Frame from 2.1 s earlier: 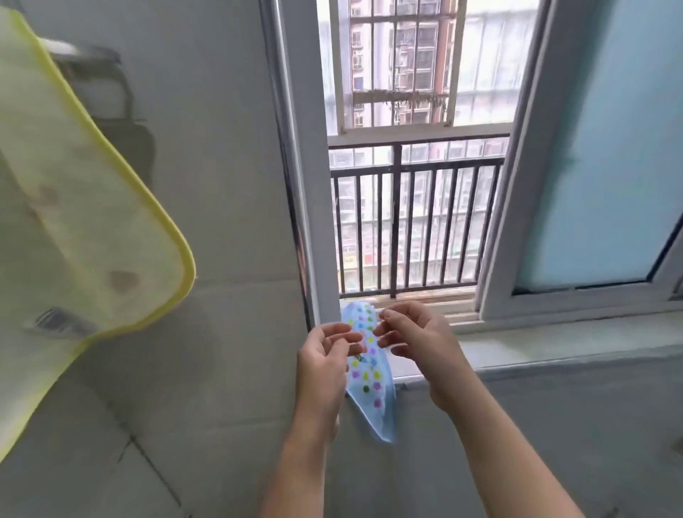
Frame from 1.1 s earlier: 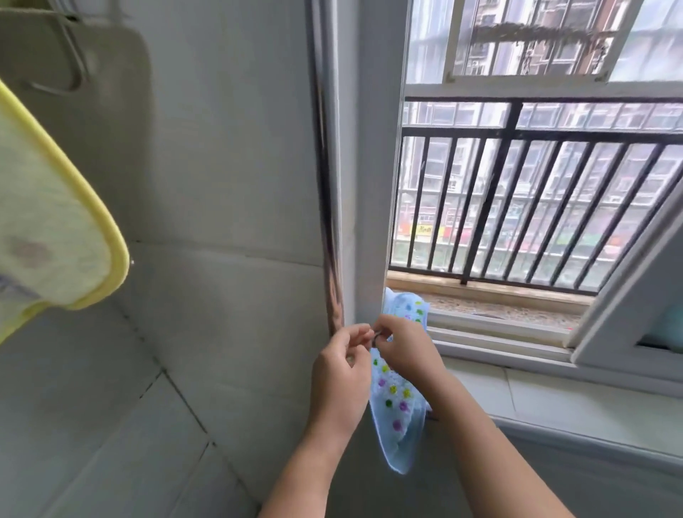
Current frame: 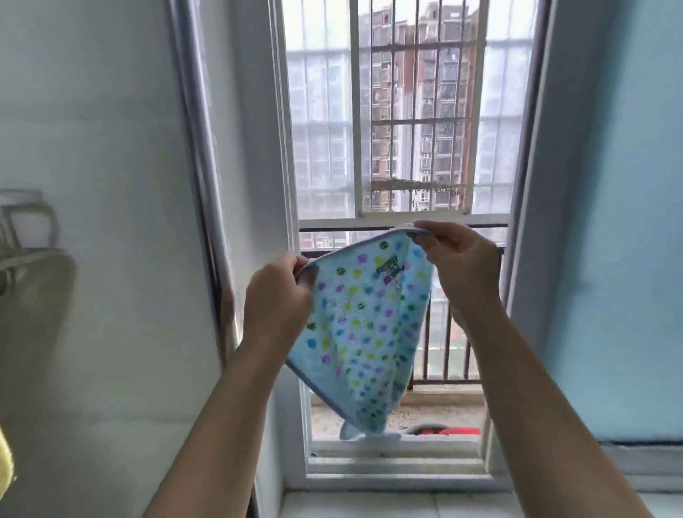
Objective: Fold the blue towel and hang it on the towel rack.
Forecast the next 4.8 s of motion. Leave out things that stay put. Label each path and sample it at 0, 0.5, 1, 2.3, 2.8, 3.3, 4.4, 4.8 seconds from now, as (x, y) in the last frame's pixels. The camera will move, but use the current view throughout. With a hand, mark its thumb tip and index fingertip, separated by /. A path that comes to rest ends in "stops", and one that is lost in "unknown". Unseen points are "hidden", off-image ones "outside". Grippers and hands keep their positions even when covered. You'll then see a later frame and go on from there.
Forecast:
blue polka-dot towel: (363, 326) (408, 273) (416, 281) hidden hidden hidden hidden hidden
left hand: (312, 261)/(312, 272) (348, 78)/(327, 118) (290, 88)/(275, 142) unknown
right hand: (413, 231)/(414, 220) (480, 125)/(486, 107) (406, 92)/(413, 66) unknown

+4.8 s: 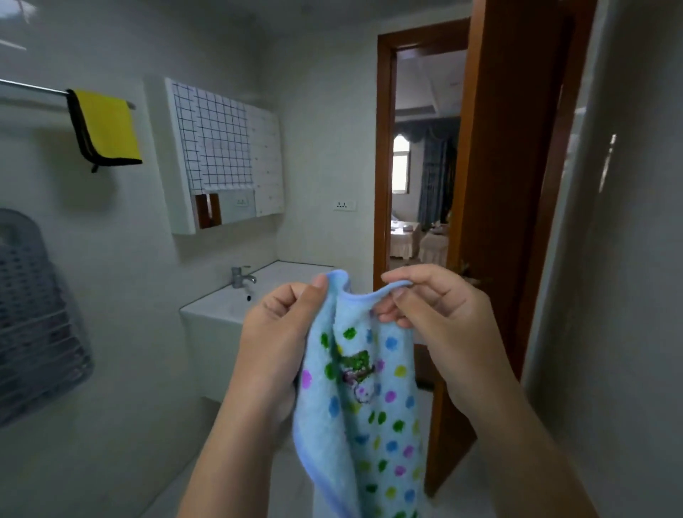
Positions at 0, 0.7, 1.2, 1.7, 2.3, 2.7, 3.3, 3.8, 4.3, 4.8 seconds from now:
blue polka-dot towel: (363, 417) (287, 265) (245, 240) (171, 225) (155, 220) (144, 216) (118, 220) (116, 222) (98, 229) (79, 219)
left hand: (328, 278)/(335, 292) (283, 211)/(279, 217) (231, 219)/(236, 208) (168, 201)/(167, 186) (123, 186)/(123, 189) (119, 182)/(122, 182) (96, 178)/(105, 177) (80, 184)/(88, 178) (53, 189)/(65, 185) (33, 168)/(47, 167)
right hand: (387, 285)/(374, 276) (288, 212)/(291, 209) (223, 205)/(229, 201) (155, 186)/(162, 187) (133, 184)/(140, 188) (116, 183)/(118, 181) (96, 183)/(85, 177) (102, 184)/(88, 179) (95, 193)/(87, 198) (68, 175)/(63, 177)

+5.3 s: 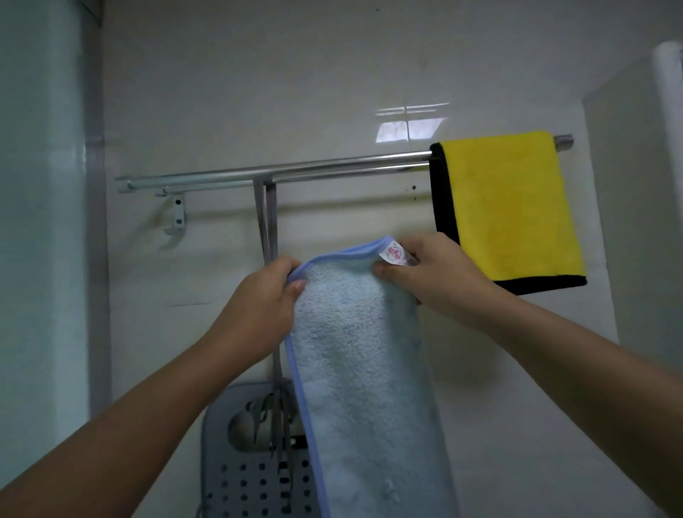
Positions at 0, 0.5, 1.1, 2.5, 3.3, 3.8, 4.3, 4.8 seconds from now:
blue polka-dot towel: (368, 406) (344, 338) (345, 276) (363, 236) (365, 257) (362, 264) (360, 256) (356, 261)
left hand: (302, 271)/(309, 280) (302, 220)/(287, 241) (284, 143)/(299, 159) (338, 125)/(332, 147) (316, 150)/(309, 139) (316, 175)/(322, 179) (314, 142)/(309, 148) (322, 169)/(300, 161)
right hand: (369, 258)/(386, 272) (372, 213)/(400, 230) (374, 140)/(373, 164) (337, 131)/(358, 153) (365, 142)/(363, 138) (382, 180)/(383, 181) (383, 149)/(392, 152) (385, 157)/(403, 165)

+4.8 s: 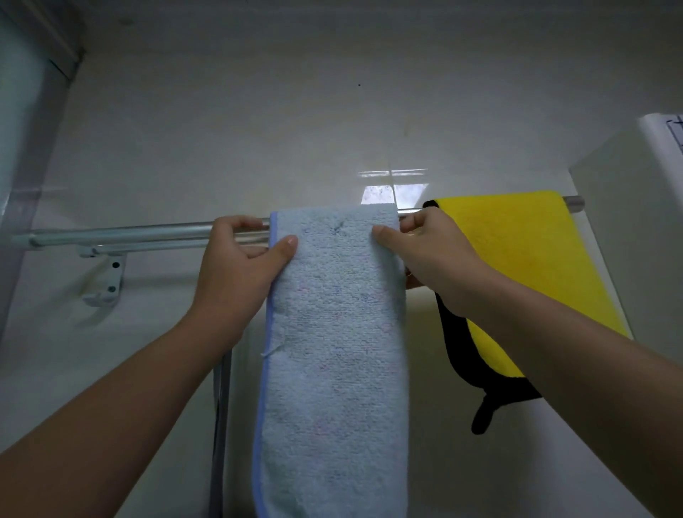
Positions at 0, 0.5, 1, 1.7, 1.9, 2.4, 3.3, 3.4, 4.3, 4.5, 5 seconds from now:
blue polka-dot towel: (335, 347) (338, 339) (336, 337) (338, 339) (339, 338) (337, 331) (334, 337) (335, 338) (357, 323) (355, 310) (342, 325)
left hand: (293, 227)/(266, 217) (291, 200)/(279, 208) (301, 248)/(301, 264) (315, 304)/(317, 320) (315, 312)/(317, 324) (324, 388)/(325, 381) (295, 351)/(297, 354) (283, 288)/(274, 276) (284, 202)/(278, 206) (284, 193)/(275, 199) (281, 191)/(284, 196)
right hand: (371, 215)/(393, 225) (369, 205)/(390, 222) (369, 232)/(378, 242) (375, 285)/(365, 306) (375, 294)/(368, 312) (357, 364)/(358, 353) (364, 310)/(366, 307) (367, 267)/(372, 265) (382, 193)/(389, 197) (382, 187)/(388, 187) (391, 189)/(395, 197)

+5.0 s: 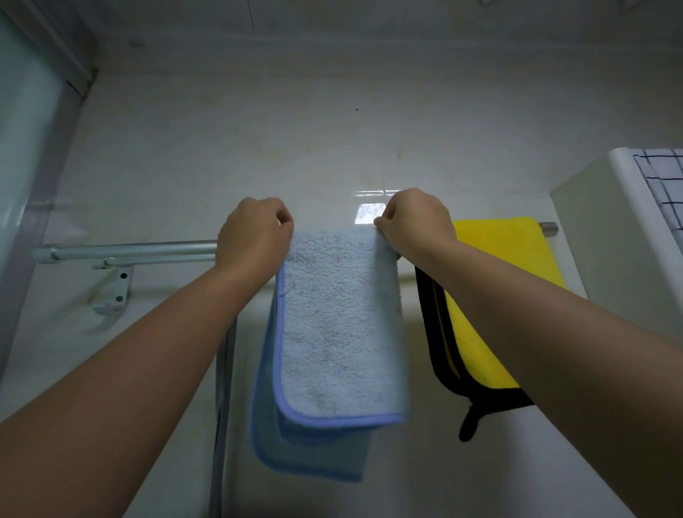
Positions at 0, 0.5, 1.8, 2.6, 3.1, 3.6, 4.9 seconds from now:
blue polka-dot towel: (337, 336) (339, 340) (343, 334) (340, 334) (336, 334) (334, 339) (342, 352)
left hand: (283, 212)/(286, 216) (312, 276)/(293, 278) (299, 384)/(293, 362) (306, 421)/(314, 403) (300, 402)/(296, 424) (310, 408)/(319, 412) (321, 432)/(333, 402)
right hand: (384, 212)/(388, 219) (366, 268)/(387, 265) (366, 410)/(360, 391) (371, 421)/(373, 403) (360, 426)/(361, 413) (353, 394)/(350, 403) (384, 430)/(363, 414)

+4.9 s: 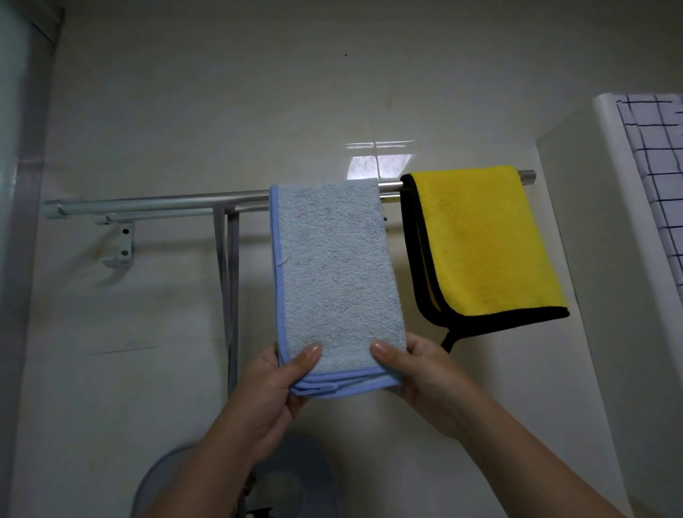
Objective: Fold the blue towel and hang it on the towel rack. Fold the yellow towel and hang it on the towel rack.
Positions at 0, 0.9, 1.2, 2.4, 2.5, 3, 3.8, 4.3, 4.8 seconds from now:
blue polka-dot towel: (335, 285) (333, 287) (337, 289) (342, 280) (342, 280) (348, 293) stops
left hand: (320, 353)/(329, 332) (309, 352)/(323, 333) (312, 350)/(325, 329) (315, 347)/(320, 346) (312, 354)/(319, 355) (288, 435)/(299, 437) outside unknown
right hand: (372, 350)/(355, 342) (376, 334)/(357, 320) (385, 331)/(362, 316) (373, 328)/(369, 345) (371, 335)/(369, 351) (405, 389)/(414, 393) (436, 515)/outside outside unknown

